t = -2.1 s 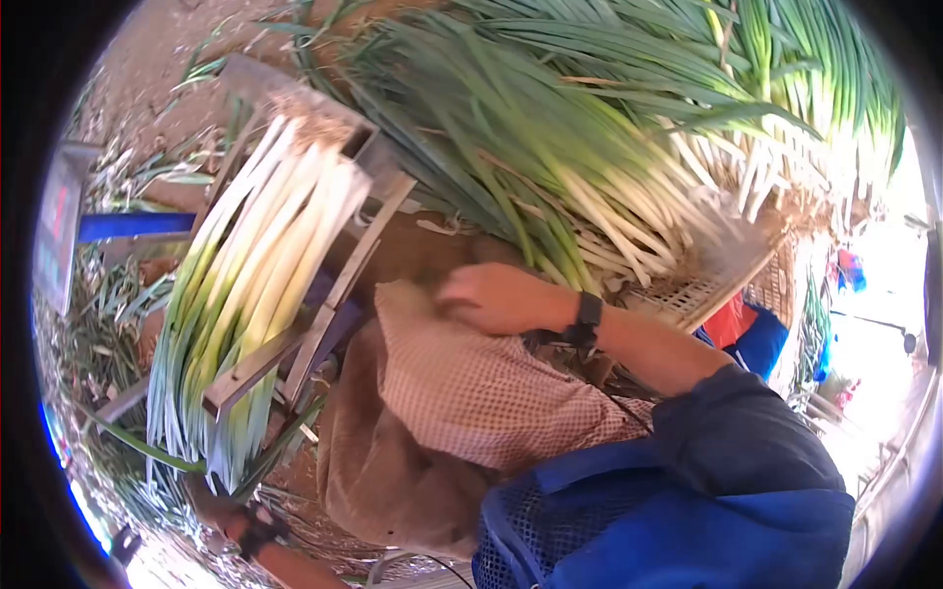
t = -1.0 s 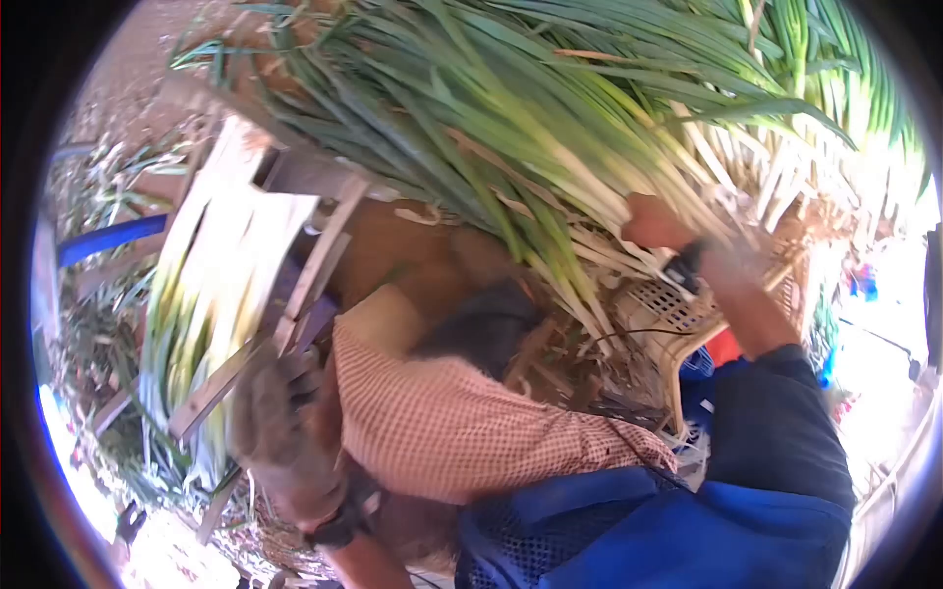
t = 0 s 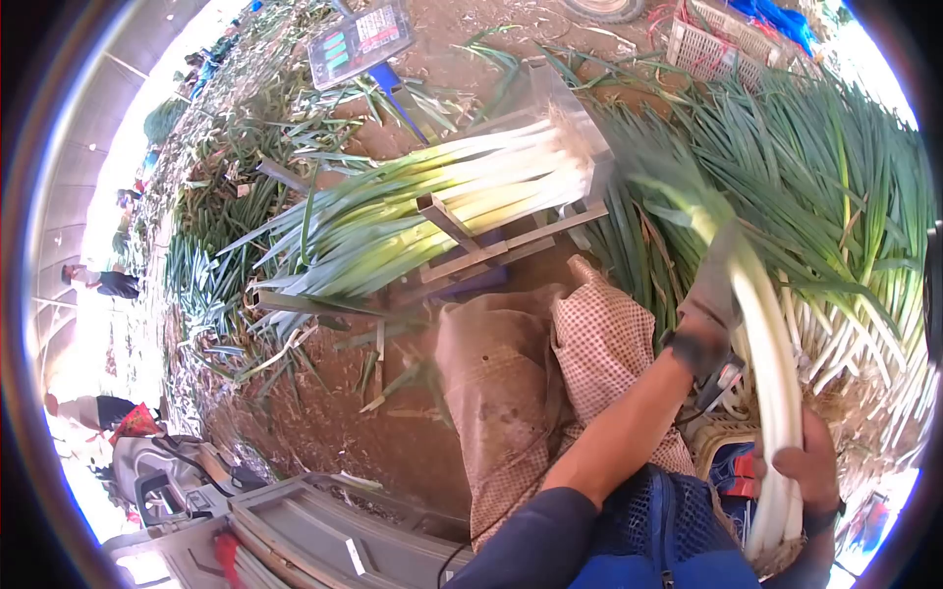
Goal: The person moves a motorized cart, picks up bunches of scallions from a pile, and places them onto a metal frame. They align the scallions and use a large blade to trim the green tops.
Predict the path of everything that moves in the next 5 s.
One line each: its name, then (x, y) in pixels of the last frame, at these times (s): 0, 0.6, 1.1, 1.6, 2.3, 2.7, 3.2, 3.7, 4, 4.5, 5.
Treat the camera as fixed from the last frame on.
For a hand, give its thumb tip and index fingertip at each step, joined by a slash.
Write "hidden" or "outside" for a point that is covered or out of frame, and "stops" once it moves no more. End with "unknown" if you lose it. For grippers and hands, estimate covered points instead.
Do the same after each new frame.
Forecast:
bunch of scallions: (740, 262) (330, 141) (408, 200) (396, 203) (402, 216) (419, 212) (419, 212) (430, 204) (426, 203) (438, 190) (446, 174)
green scallion leaf: hidden hidden hidden (355, 162) (355, 167) (398, 86) hidden hidden hidden hidden hidden
left hand: (727, 222)/(749, 239) (186, 158)/(205, 117) (363, 217)/(367, 215) (397, 181)/(388, 178) (395, 179)/(384, 173) (400, 174)/(391, 175) (401, 174)/(395, 174) (421, 174)/(408, 158) (420, 195)/(411, 169) (415, 197)/(416, 173) (428, 185)/(428, 163)
right hand: (776, 455)/(769, 412) (633, 217)/(616, 158) (493, 154)/(483, 150) (402, 156)/(411, 157) (403, 160)/(405, 162) (474, 44)/(465, 45) (473, 111)/(478, 102) (513, 140)/(513, 133) (489, 152)/(493, 138) (498, 165)/(499, 160) (500, 168)/(499, 150)

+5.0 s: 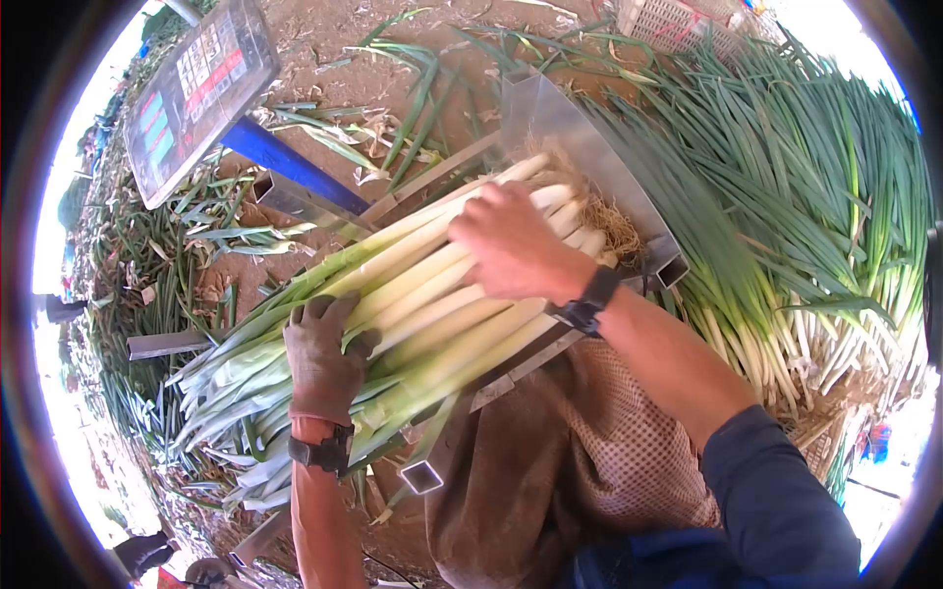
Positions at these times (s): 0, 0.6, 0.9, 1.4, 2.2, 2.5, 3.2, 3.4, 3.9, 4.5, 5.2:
bunch of scallions: (386, 292) (365, 294) (365, 294) hidden hidden hidden hidden hidden hidden hidden hidden
bunch of scallions: hidden hidden hidden hidden (669, 379) (671, 379) (676, 364) (709, 364) (756, 408) (868, 431) (734, 377)
left hand: (368, 333)/(355, 295) (378, 324)/(366, 284) (364, 337)/(344, 295) (340, 336)/(316, 298) (333, 530)/(334, 485) (512, 450)/(499, 430) (600, 424)/(590, 409) (662, 424)/(655, 404) (768, 447)/(758, 440) (863, 478)/(869, 454) (737, 406)/(742, 400)
right hand: (473, 273)/(465, 240) (423, 213)/(429, 211) (445, 196)/(445, 189) (472, 169)/(477, 165) (685, 419)/(691, 412) (674, 420)/(688, 410) (682, 410)/(686, 391) (719, 428)/(712, 410) (768, 479)/(754, 464) (861, 529)/(868, 482) (785, 402)/(762, 416)

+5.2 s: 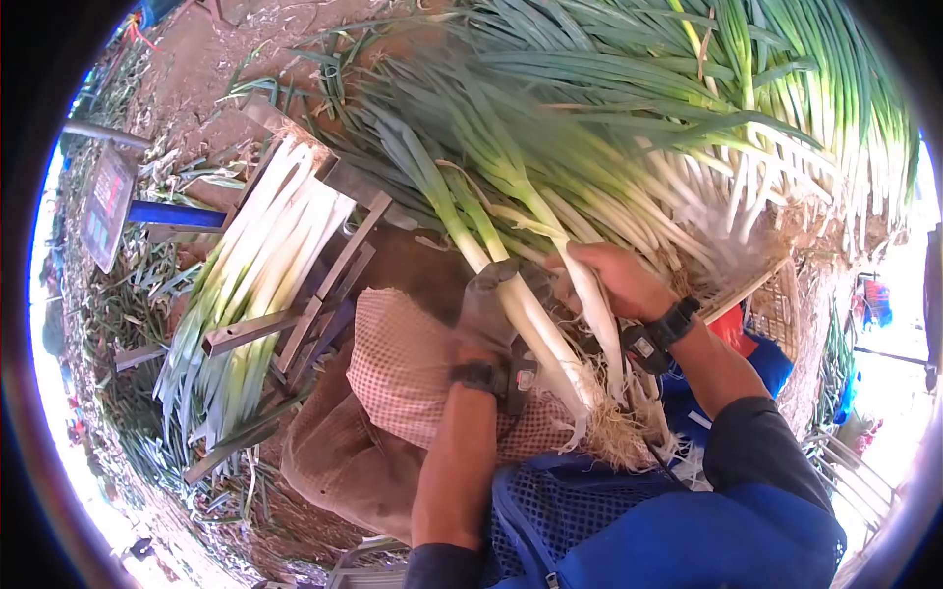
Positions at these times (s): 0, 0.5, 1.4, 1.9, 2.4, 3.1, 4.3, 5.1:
bunch of scallions: (501, 236) (494, 241) (481, 238) (490, 232) (501, 225) (532, 251) (253, 317) (248, 318)
withered pale scallion leaf: (523, 218) (529, 247) (728, 94) hidden hidden hidden hidden hidden
left hand: (506, 264)/(523, 257) (522, 280)/(526, 264) (513, 260)/(518, 261) unknown
right hand: (571, 243)/(555, 269) (542, 270)/(557, 290) unknown

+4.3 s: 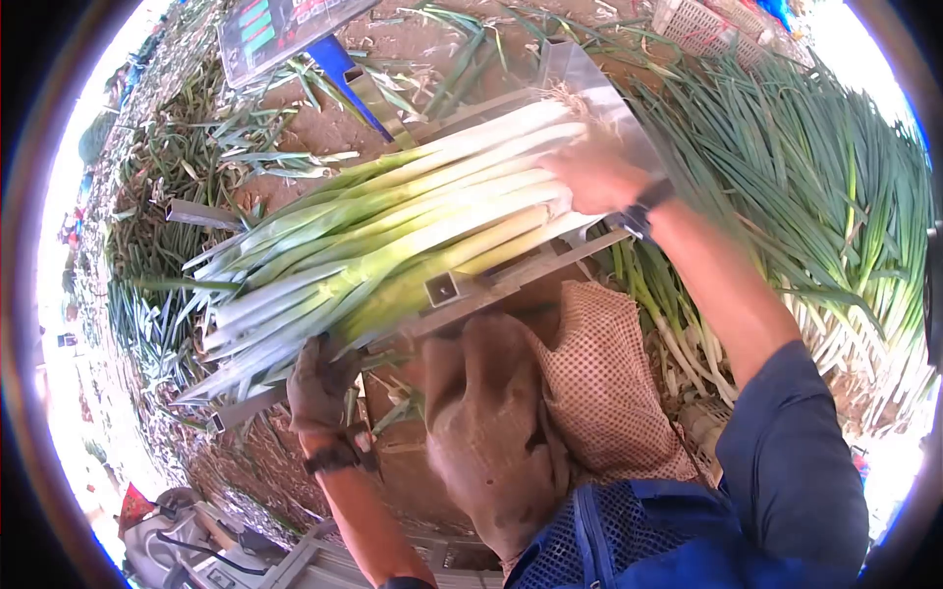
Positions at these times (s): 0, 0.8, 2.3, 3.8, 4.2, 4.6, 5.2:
pair of scallions: hidden hidden (712, 279) (685, 260) (692, 317) (710, 337) (732, 350)
left hand: (311, 338)/(328, 336) (419, 305)/(421, 278) (303, 336)/(298, 320) (685, 345)/(675, 332) (697, 351)/(703, 348) (727, 357)/(720, 372) (732, 344)/(739, 345)
right hand: (573, 187)/(546, 167) (593, 226)/(572, 215) (722, 322)/(730, 318) (700, 306)/(696, 327) (729, 407)/(716, 406) (725, 430)/(719, 408) (765, 444)/(748, 441)

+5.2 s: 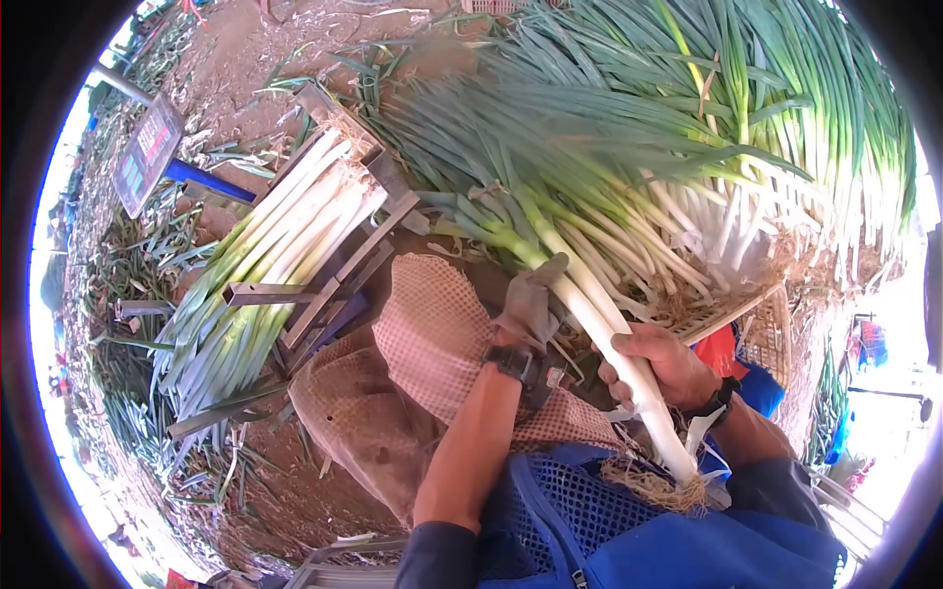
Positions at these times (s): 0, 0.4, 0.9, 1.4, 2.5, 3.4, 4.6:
pair of scallions: (553, 258) (592, 205) (636, 171) (137, 184) (253, 254) (216, 254) hidden
left hand: (554, 252)/(570, 250) (604, 202)/(611, 204) (574, 97)/(601, 106) unknown
right hand: (616, 342)/(604, 347) (700, 343)/(663, 317) (822, 417)/(788, 334) (562, 221)/(514, 112) (317, 161)/(314, 162) (279, 172)/(279, 165) (195, 246)/(198, 246)

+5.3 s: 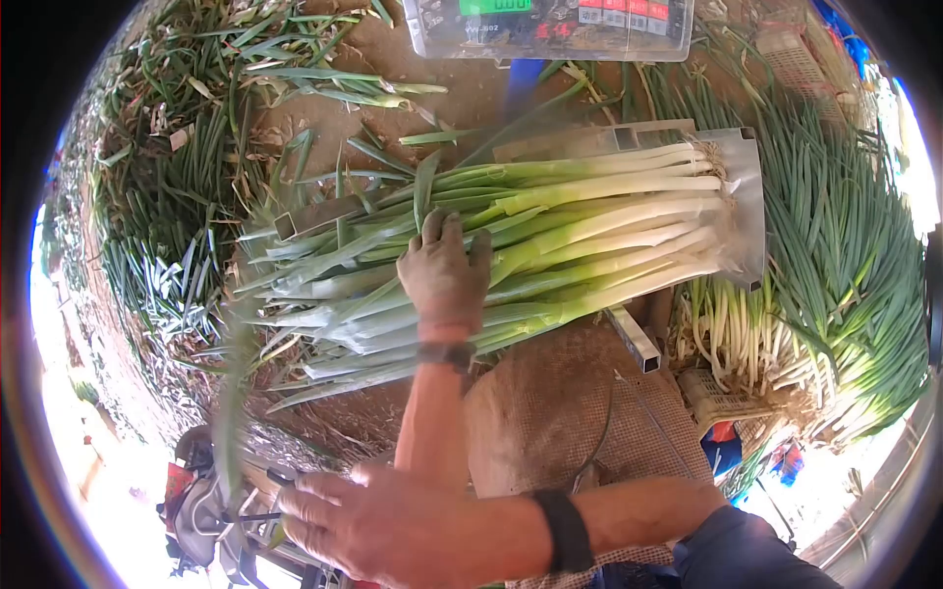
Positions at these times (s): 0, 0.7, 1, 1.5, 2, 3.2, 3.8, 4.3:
green scallion leaf: (424, 184) (392, 185) hidden hidden hidden hidden hidden hidden
left hand: (479, 236)/(457, 217) (359, 242)/(357, 246) (310, 272)/(326, 275) (437, 271)/(427, 252) (481, 272)/(478, 254) (544, 470)/(541, 465) (548, 468)/(547, 458) (520, 516)/(500, 501)
right hand: (342, 527)/(312, 500) (578, 215)/(588, 177) (577, 215)/(587, 177) (565, 218)/(568, 186) (422, 209)/(429, 214) (655, 424)/(663, 424) (652, 440)/(649, 438) (565, 434)/(568, 427)

